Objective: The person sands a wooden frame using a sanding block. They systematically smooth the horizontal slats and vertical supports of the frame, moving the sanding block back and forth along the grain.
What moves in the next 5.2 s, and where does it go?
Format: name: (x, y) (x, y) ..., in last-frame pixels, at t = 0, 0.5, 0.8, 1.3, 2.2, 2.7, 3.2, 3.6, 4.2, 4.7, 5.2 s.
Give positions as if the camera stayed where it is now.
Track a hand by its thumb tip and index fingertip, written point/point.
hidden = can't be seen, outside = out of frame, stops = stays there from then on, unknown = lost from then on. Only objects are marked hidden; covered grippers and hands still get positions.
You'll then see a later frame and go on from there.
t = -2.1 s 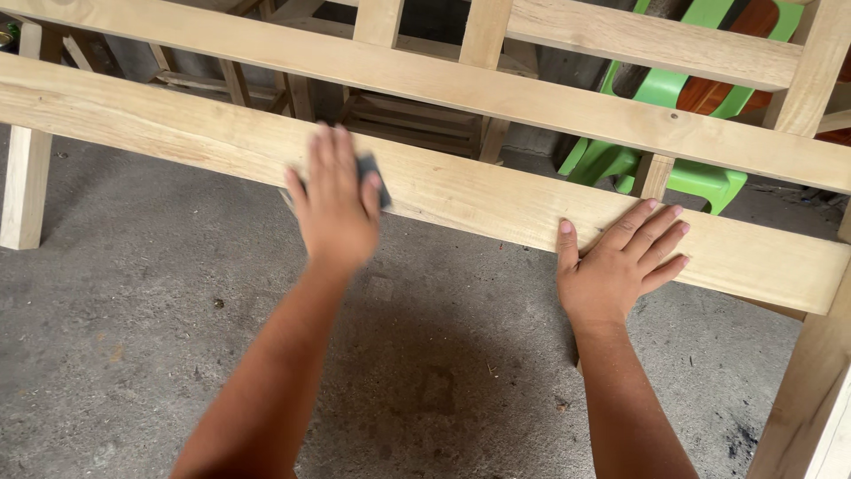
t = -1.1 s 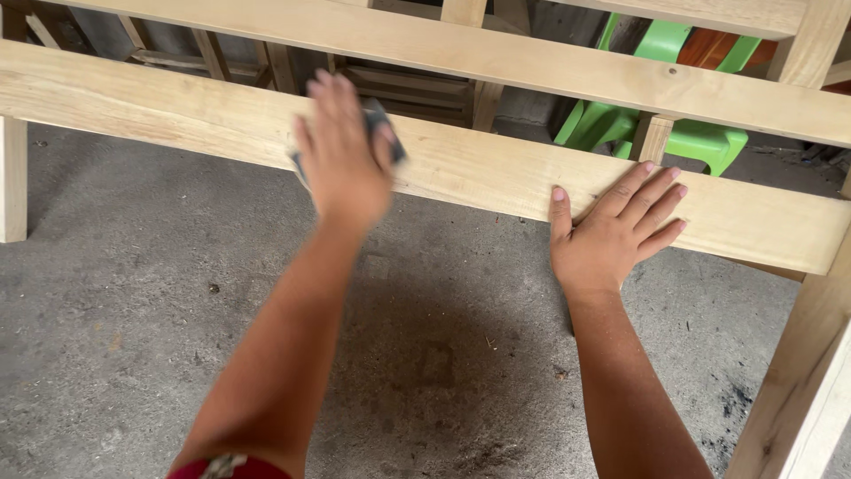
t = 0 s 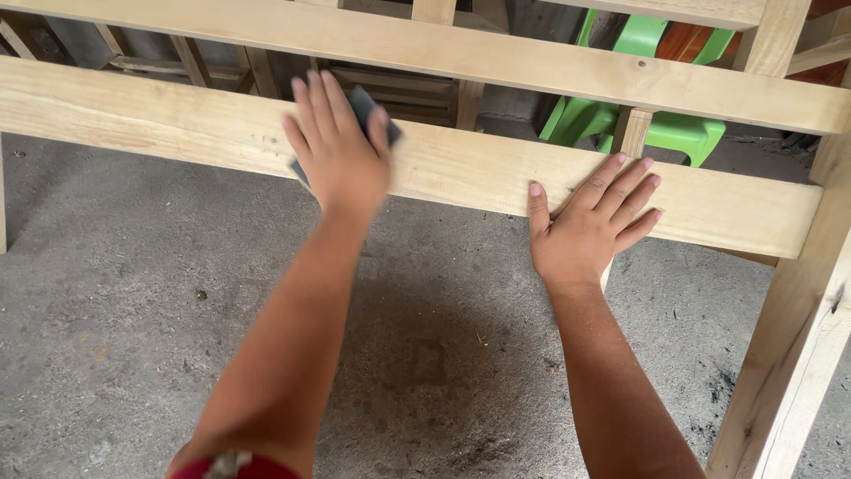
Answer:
dark gray sanding block: (346, 142) (382, 187) (346, 141) (392, 180) (353, 159) (548, 199) (282, 161) (602, 204) (462, 186) (522, 195) (709, 222)
left hand: (382, 121)/(329, 82) (404, 145)/(351, 98) (380, 115)/(322, 72) (416, 135)/(357, 88) (382, 131)/(367, 71) (587, 192)/(595, 138) (327, 170)/(364, 126) (606, 216)/(673, 194) (492, 216)/(508, 150) (549, 227)/(566, 160) (748, 245)/(793, 184)
right hand: (535, 186)/(624, 159) (537, 185)/(626, 157) (537, 186)/(625, 159) (538, 185)/(626, 158) (680, 203)/(684, 167) (709, 204)/(687, 162) (688, 251)/(712, 222) (725, 299)/(730, 279) (696, 282)/(727, 256) (685, 281)/(703, 265) (721, 313)/(739, 291)

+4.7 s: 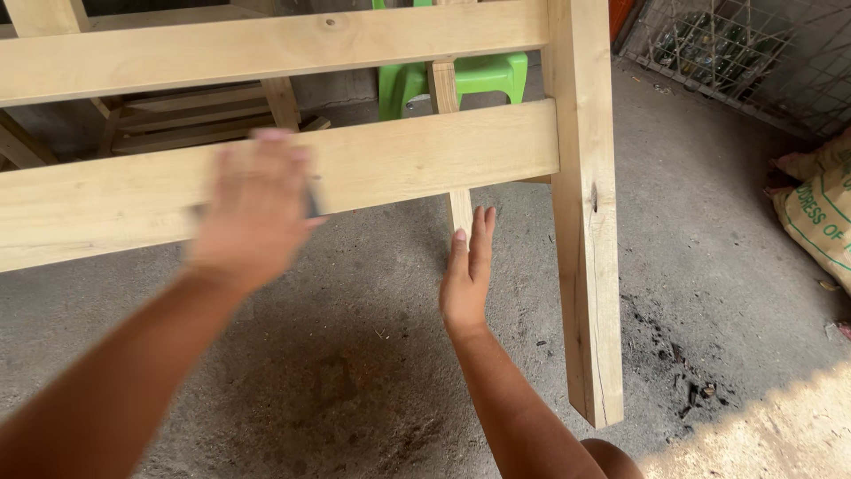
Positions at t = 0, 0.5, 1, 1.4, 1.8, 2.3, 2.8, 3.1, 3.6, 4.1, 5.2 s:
dark gray sanding block: (261, 202) (454, 167) outside (476, 155) (134, 214) (373, 187) (191, 175) outside (500, 131) (308, 175) outside
left hand: (313, 224)/(293, 149) (495, 177)/(498, 108) outside (509, 163)/(487, 93) (178, 202)/(133, 140) (419, 185)/(396, 130) (242, 153)/(187, 95) outside (537, 126)/(521, 106) (373, 202)/(344, 114) outside
right hand: (463, 230)/(485, 206) (496, 251)/(514, 221) (430, 225)/(463, 185) (501, 224)/(532, 190) (453, 198)/(490, 162) (517, 219)/(550, 179) (469, 210)/(493, 172) (466, 205)/(494, 170) (519, 187)/(539, 142) (312, 209)/(345, 159) outside

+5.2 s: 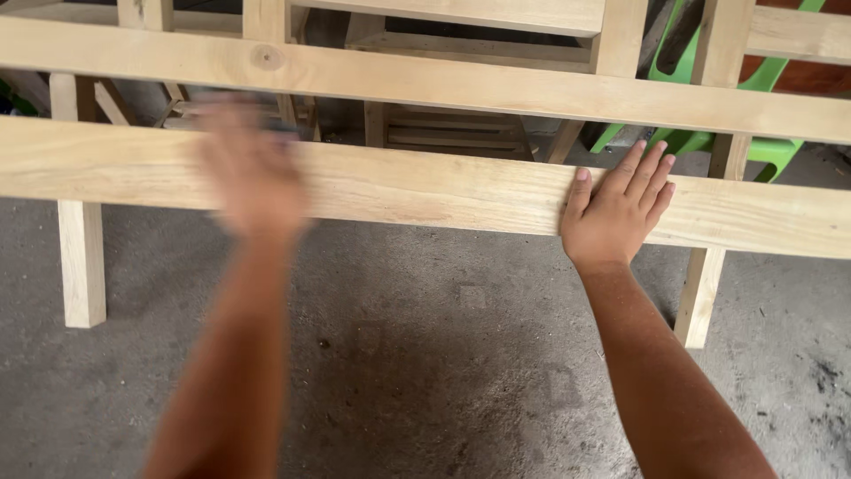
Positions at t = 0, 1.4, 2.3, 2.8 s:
dark gray sanding block: (253, 153) (187, 166) (281, 205) (590, 220)
left hand: (275, 132)/(227, 93) (212, 129)/(192, 79) (337, 191)/(346, 143) (638, 223)/(640, 166)
right hand: (587, 166)/(652, 137) (613, 181)/(611, 155) (653, 178)/(646, 163) (655, 179)/(646, 165)

